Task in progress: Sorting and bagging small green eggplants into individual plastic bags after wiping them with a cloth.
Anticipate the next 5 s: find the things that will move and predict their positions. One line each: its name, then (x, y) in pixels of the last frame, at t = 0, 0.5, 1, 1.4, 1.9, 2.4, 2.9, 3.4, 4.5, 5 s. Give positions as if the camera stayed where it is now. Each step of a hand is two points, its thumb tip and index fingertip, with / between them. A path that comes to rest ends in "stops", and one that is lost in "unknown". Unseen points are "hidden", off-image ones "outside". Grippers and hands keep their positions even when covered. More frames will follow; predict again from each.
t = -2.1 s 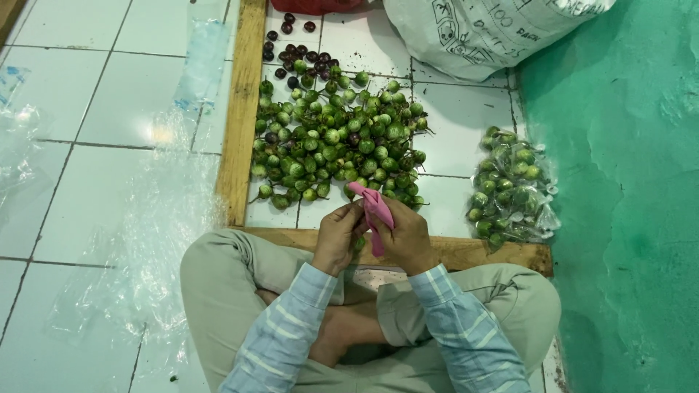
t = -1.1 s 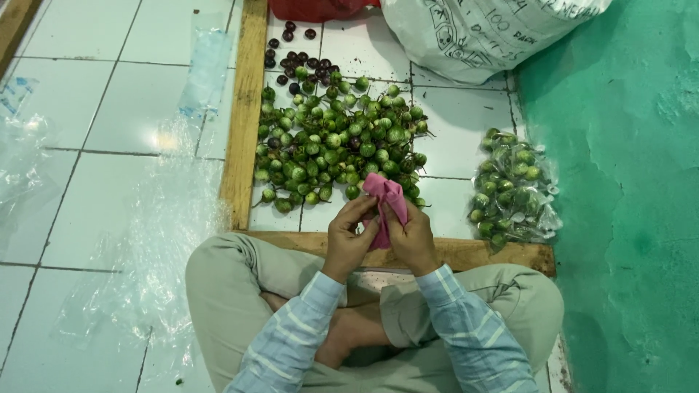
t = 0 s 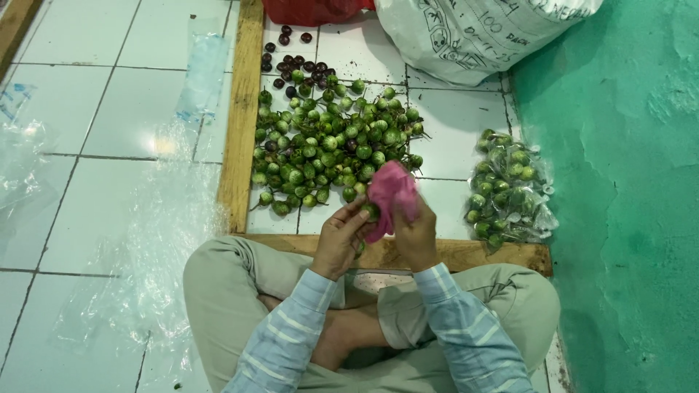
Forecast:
pink cloth: (392, 194) (398, 188) (405, 188) (374, 206) stops
small green eggplant: (370, 213) (371, 222) (336, 253) (331, 251) (324, 252) (324, 252) (324, 252) (324, 252) hidden hidden
small clear plastic bag: hidden hidden hidden hidden hidden hidden (143, 255) (129, 251) (350, 154) (378, 164)
left hand: (368, 212)/(367, 198) (384, 233)/(373, 206) (332, 249)/(320, 243) (334, 253)/(321, 245) (304, 255)/(296, 241) (159, 286)/(153, 280) (159, 272)/(141, 269) (119, 274)/(124, 268) (350, 195)/(351, 185) (346, 187)/(349, 189)
right hand: (390, 194)/(384, 211) (388, 191)/(387, 194) (401, 192)/(401, 195) (372, 234)/(382, 207) (354, 230)/(359, 212) (198, 258)/(195, 249) (154, 269)/(164, 247) (141, 237)/(151, 207) (377, 192)/(378, 183) (360, 197)/(360, 191)

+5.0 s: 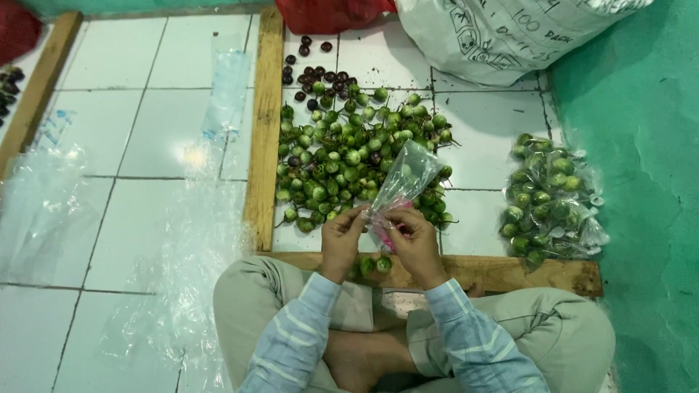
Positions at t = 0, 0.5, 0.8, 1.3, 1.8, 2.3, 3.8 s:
small green eggplant: (383, 263) (383, 263) (383, 263) (383, 263) (383, 263) (383, 263) (378, 219)
small clear plastic bag: (401, 188) (376, 199) (365, 206) (373, 222) (366, 223) (375, 222) (367, 223)
left hand: (367, 212)/(370, 214) (364, 210)/(364, 218) (378, 228)/(362, 222) (364, 219)/(371, 223) (359, 232)/(353, 221) (364, 233)/(360, 231) (355, 223)/(357, 214)
right hand: (382, 224)/(382, 218) (385, 215)/(380, 218) (368, 231)/(381, 226) (384, 220)/(385, 208) (372, 235)/(372, 214) (392, 226)/(392, 206) (374, 226)/(382, 214)

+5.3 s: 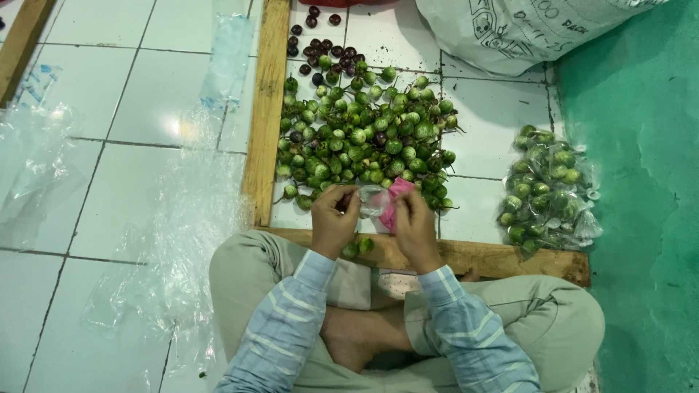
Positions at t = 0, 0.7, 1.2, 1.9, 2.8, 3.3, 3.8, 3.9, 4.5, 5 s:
small green eggplant: (349, 250) (349, 250) (349, 250) (349, 250) (378, 213) hidden hidden hidden hidden hidden
small green eggplant: (366, 245) (374, 243) (379, 206) hidden hidden hidden hidden hidden hidden hidden
small clear plastic bag: (372, 203) (367, 203) (371, 208) (370, 211) (366, 213) (371, 211) (361, 208) (358, 210) (366, 213) (370, 218)
left hand: (356, 192)/(359, 189) (352, 192)/(355, 190) (369, 201)/(370, 199) (362, 202)/(365, 200) (358, 203)/(361, 201) (368, 209)/(371, 206) (363, 214)/(361, 200) (357, 215)/(354, 201) (358, 222)/(358, 217) (354, 213)/(353, 215)
right hand: (397, 204)/(391, 206) (373, 253)/(370, 243) (376, 214)/(378, 196) (365, 219)/(372, 227) (374, 226)/(376, 207) (370, 219)/(374, 211) (365, 216)/(361, 211) (362, 218)/(358, 208) (373, 217)/(365, 194) (384, 216)/(378, 211)

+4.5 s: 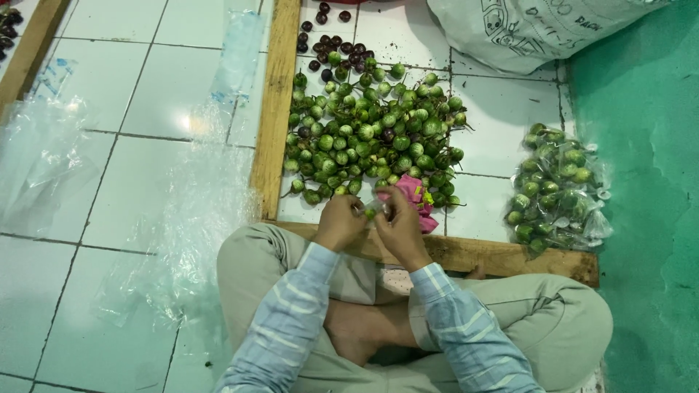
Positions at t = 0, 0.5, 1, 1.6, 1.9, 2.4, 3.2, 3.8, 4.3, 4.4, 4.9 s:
small clear plastic bag: (371, 209) (376, 213) (379, 213) (380, 214) (386, 213) (406, 212) (384, 217) (405, 230) (392, 206) (395, 207) (403, 207)
left hand: (363, 217)/(364, 212) (360, 208)/(358, 210) (369, 213)/(369, 209) (363, 209)/(368, 202) (369, 209)/(378, 201) (399, 227)/(414, 216) (373, 222)/(369, 223) (414, 226)/(425, 222) (384, 204)/(388, 192) (388, 202)/(394, 194) (393, 202)/(392, 196)
right hand: (378, 212)/(371, 189) (390, 212)/(383, 206) (393, 214)/(387, 202) (400, 213)/(392, 198) (387, 233)/(378, 188) (420, 189)/(408, 176) (398, 225)/(388, 227) (406, 216)/(396, 209) (395, 213)/(392, 186) (401, 209)/(398, 188) (400, 211)/(398, 195)

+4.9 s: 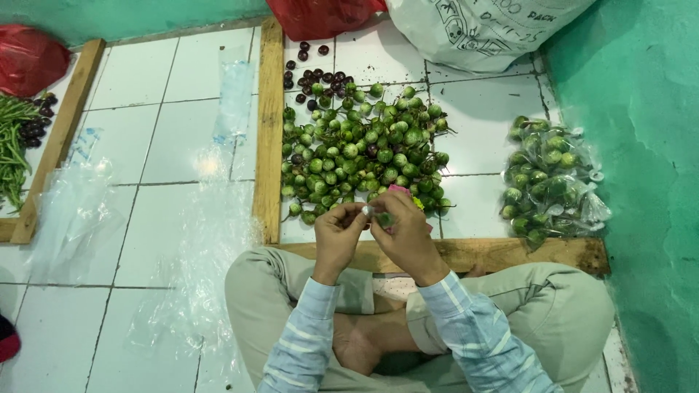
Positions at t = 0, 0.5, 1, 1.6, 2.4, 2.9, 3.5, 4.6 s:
pink cloth: (403, 196) (403, 196) (403, 196) (403, 196) (403, 196) (403, 196) (384, 213) (381, 225)
small clear plastic bag: (378, 216) (376, 215) (380, 210) (460, 195) (567, 173) stops
left hand: (368, 213)/(367, 207) (372, 210)/(369, 205) (377, 206)/(371, 192) (460, 207)/(456, 184) (575, 176)/(556, 168) (515, 200)/(507, 193) (377, 211)/(355, 218) (377, 230)/(377, 202)
right hand: (372, 220)/(367, 205) (377, 212)/(376, 195) (383, 206)/(381, 194) (477, 181)/(482, 169) (582, 189)/(583, 189) (612, 173)/(613, 179) (416, 194)/(417, 184) (381, 203)/(377, 222)

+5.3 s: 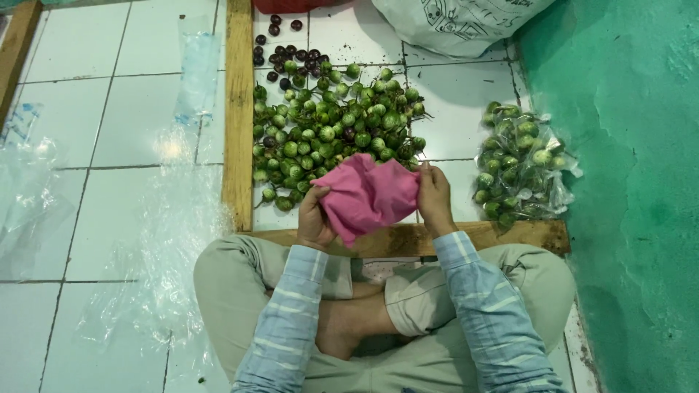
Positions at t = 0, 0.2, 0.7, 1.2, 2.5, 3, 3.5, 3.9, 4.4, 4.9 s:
pink cloth: (367, 195) (364, 204) (377, 210) (383, 209) (386, 177) (389, 192) (377, 189) (391, 182) (381, 202) (398, 194)
small green eggplant: hidden hidden hidden hidden (359, 187) (377, 200) (379, 204) (381, 207) (376, 202) (371, 198)
left hand: (328, 188)/(333, 178) (338, 195)/(339, 184) (373, 201)/(371, 202) (369, 192)/(369, 190) (380, 180)/(382, 181) (369, 193)/(370, 193) (370, 204)/(369, 201) (373, 200)/(374, 198) (375, 205)/(375, 205) (356, 194)/(360, 192)
right hand: (422, 161)/(410, 170) (391, 170)/(363, 178) (367, 190)/(372, 192) (392, 180)/(393, 191) (393, 174)/(381, 165) (406, 168)/(394, 191) (370, 202)/(370, 184) (397, 178)/(382, 183) (379, 192)/(371, 188) (423, 173)/(397, 188)

